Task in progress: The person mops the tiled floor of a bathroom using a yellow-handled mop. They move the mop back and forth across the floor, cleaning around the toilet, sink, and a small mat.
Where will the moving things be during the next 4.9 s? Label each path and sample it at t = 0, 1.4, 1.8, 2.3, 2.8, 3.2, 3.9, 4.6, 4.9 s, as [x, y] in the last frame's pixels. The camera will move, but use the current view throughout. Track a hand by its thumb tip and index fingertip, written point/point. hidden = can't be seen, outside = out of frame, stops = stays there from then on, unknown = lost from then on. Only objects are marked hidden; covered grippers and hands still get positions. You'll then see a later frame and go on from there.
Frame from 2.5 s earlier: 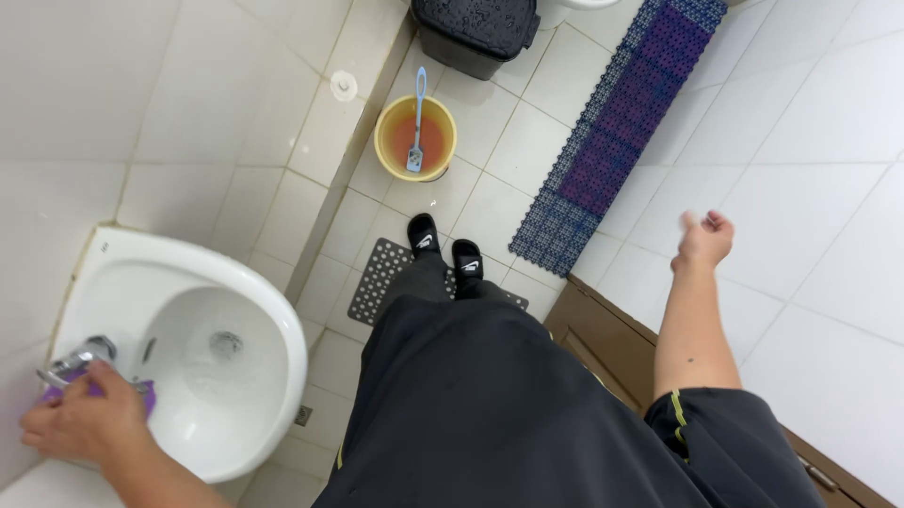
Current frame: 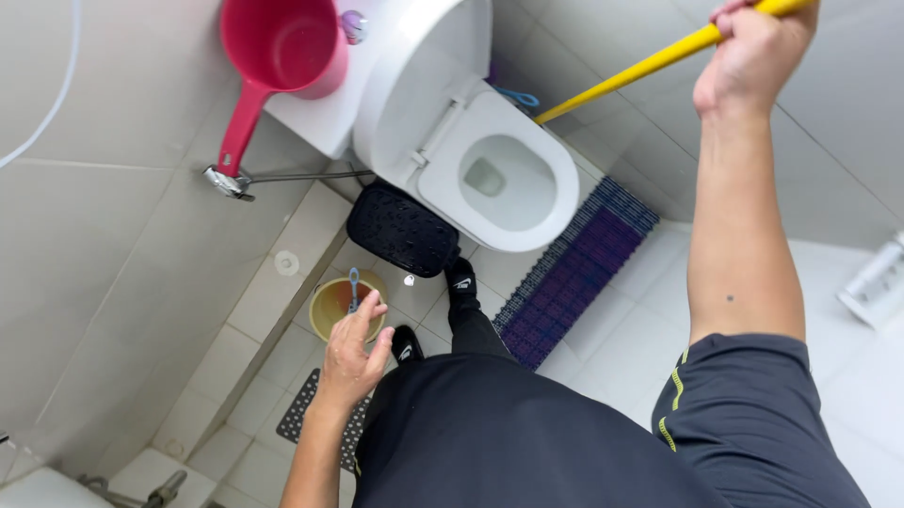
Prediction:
yellow-handled string mop: hidden outside outside outside outside outside outside outside [479, 458]
left hand: [390, 333]/[376, 291] outside outside outside outside outside outside outside [448, 473]/[453, 467]

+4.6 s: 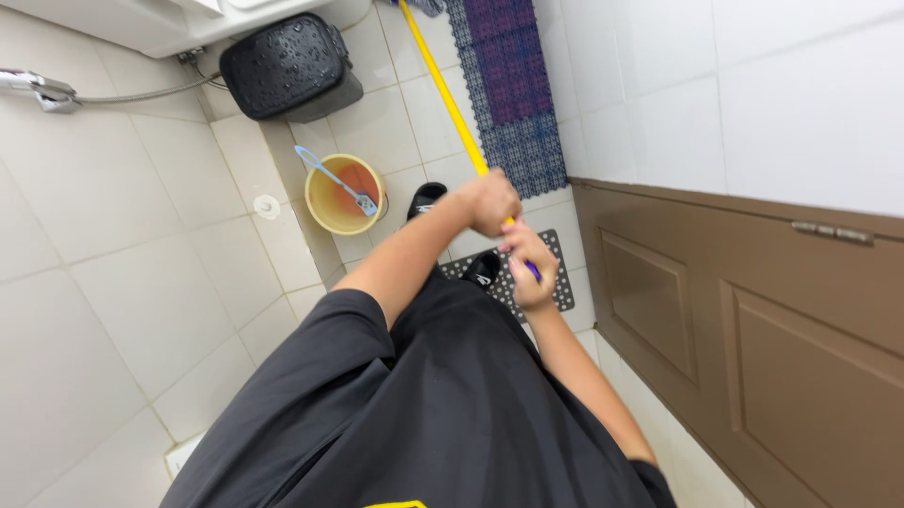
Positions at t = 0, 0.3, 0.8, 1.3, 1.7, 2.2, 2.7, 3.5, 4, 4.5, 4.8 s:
yellow-handled string mop: [455, 113] [399, 17] [467, 141] [477, 169] [442, 85] [514, 243] [555, 304] [426, 15] [359, 33] [403, 232] [436, 372]
left hand: [505, 228]/[501, 220] [445, 115]/[444, 106] [527, 275]/[522, 263] [541, 303]/[536, 293] [487, 178]/[479, 165] [577, 342]/[564, 328] [631, 404]/[613, 388] [484, 101]/[480, 79] [421, 100]/[412, 106] [448, 374]/[432, 331] outside/[472, 495]
right hand: [516, 262]/[516, 266] [427, 138]/[432, 140] [538, 310]/[531, 308] [563, 346]/[562, 348] [500, 188]/[493, 204] [606, 398]/[591, 399] [672, 479]/[668, 471] [470, 125]/[483, 125] [441, 106]/[385, 46] [432, 292]/[418, 280] [460, 413]/[457, 403]

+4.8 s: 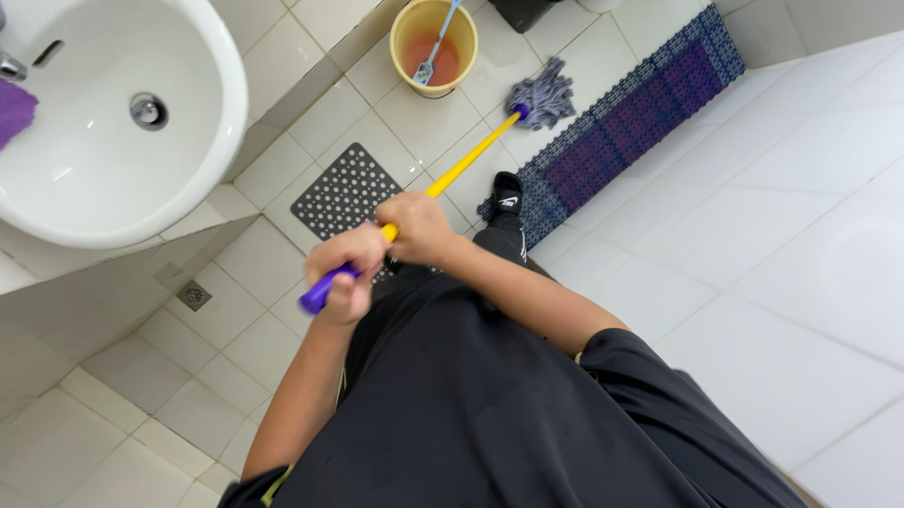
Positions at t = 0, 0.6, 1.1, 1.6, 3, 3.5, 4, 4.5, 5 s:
yellow-handled string mop: [452, 175] [400, 242] [402, 235] [503, 152] [404, 214] [572, 95] [502, 157] [342, 277] [343, 284]
left hand: [343, 279]/[362, 273] [253, 407]/[273, 384] [220, 396]/[241, 399] [399, 249]/[406, 250] [280, 344]/[287, 351] [513, 176]/[519, 178] [426, 262]/[429, 268] [206, 435]/[219, 440] [240, 427]/[245, 426]
right hand: [377, 236]/[388, 227] [301, 320]/[331, 317] [306, 335]/[305, 334] [428, 232]/[426, 226] [313, 292]/[328, 288] [488, 139]/[503, 143] [416, 217]/[437, 216] [273, 365]/[282, 347] [274, 337]/[299, 332]

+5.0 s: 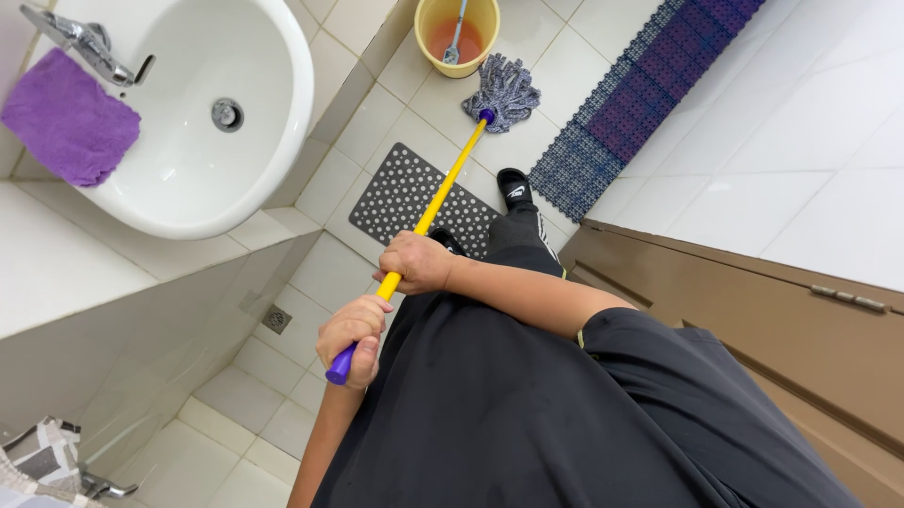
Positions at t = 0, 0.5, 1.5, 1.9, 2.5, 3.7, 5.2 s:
yellow-handled string mop: [435, 205] [517, 175] [674, 185] [589, 144] [635, 138] [657, 210] [566, 212]
left hand: [372, 336]/[374, 341] [512, 293]/[512, 252] [675, 272]/[681, 273] [584, 242]/[583, 238] [648, 228]/[657, 226] [669, 316]/[671, 303] [604, 305]/[585, 291]
right hand: [375, 283]/[397, 275] [488, 211]/[500, 210] [858, 379]/[796, 358] [653, 311]/[648, 310] [751, 285]/[748, 282] [791, 404]/[762, 398] [681, 378]/[667, 381]

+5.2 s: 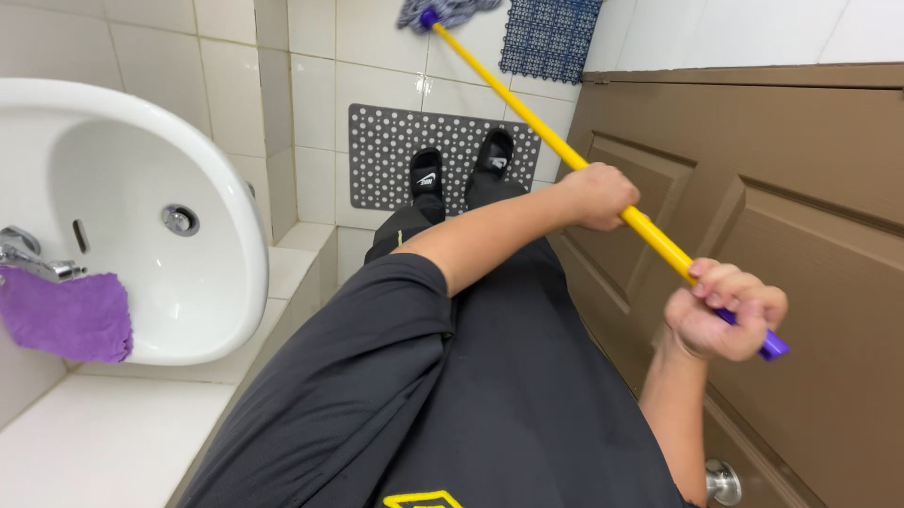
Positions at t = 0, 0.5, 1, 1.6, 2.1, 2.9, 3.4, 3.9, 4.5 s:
yellow-handled string mop: [558, 145] [580, 155] [648, 227] [597, 233] [664, 258] [516, 169] [486, 73] outside [332, 189]
left hand: [642, 223]/[615, 213] [664, 209]/[626, 203] [711, 290]/[689, 281] [653, 297]/[626, 287] [695, 338]/[699, 328] [581, 223]/[576, 219] [589, 99]/[573, 98] outside [381, 108]/[383, 129]
right hand: [759, 301]/[743, 306] [794, 292]/[775, 300] [878, 383]/[845, 385] [782, 383]/[765, 391] [849, 471]/[832, 467] [709, 273]/[699, 285] [810, 151]/[735, 163] outside [366, 68]/[391, 77]

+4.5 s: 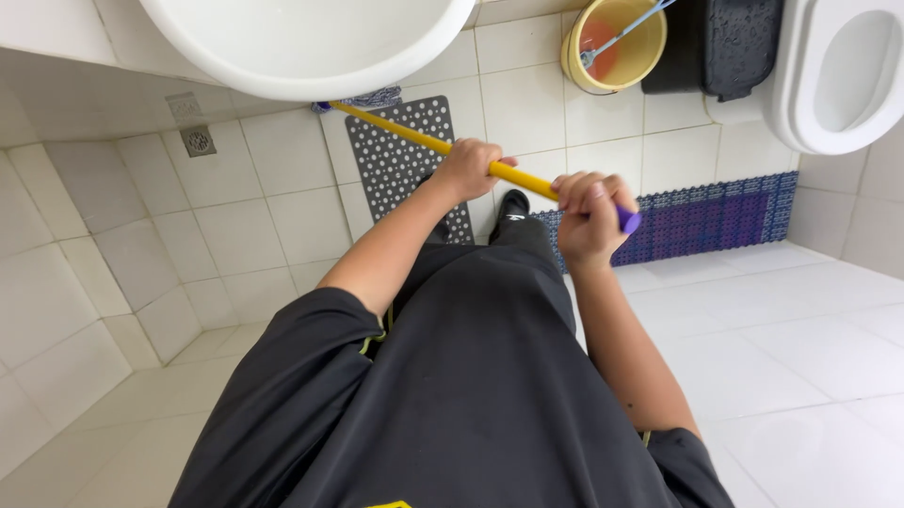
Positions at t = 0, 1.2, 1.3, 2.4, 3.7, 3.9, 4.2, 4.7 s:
yellow-handled string mop: [449, 150] [582, 150] [541, 147] [645, 208] [713, 260] [794, 213] [854, 184] [793, 222]
left hand: [513, 167]/[495, 172] [661, 180]/[653, 175] [619, 171]/[612, 166] [723, 208]/[722, 200] [796, 210]/[772, 228] [903, 183]/[885, 185] outside [838, 230]/[832, 227]
right hand: [600, 188]/[597, 208] [830, 206]/[810, 222] [766, 192]/[750, 209] outside outside outside outside outside

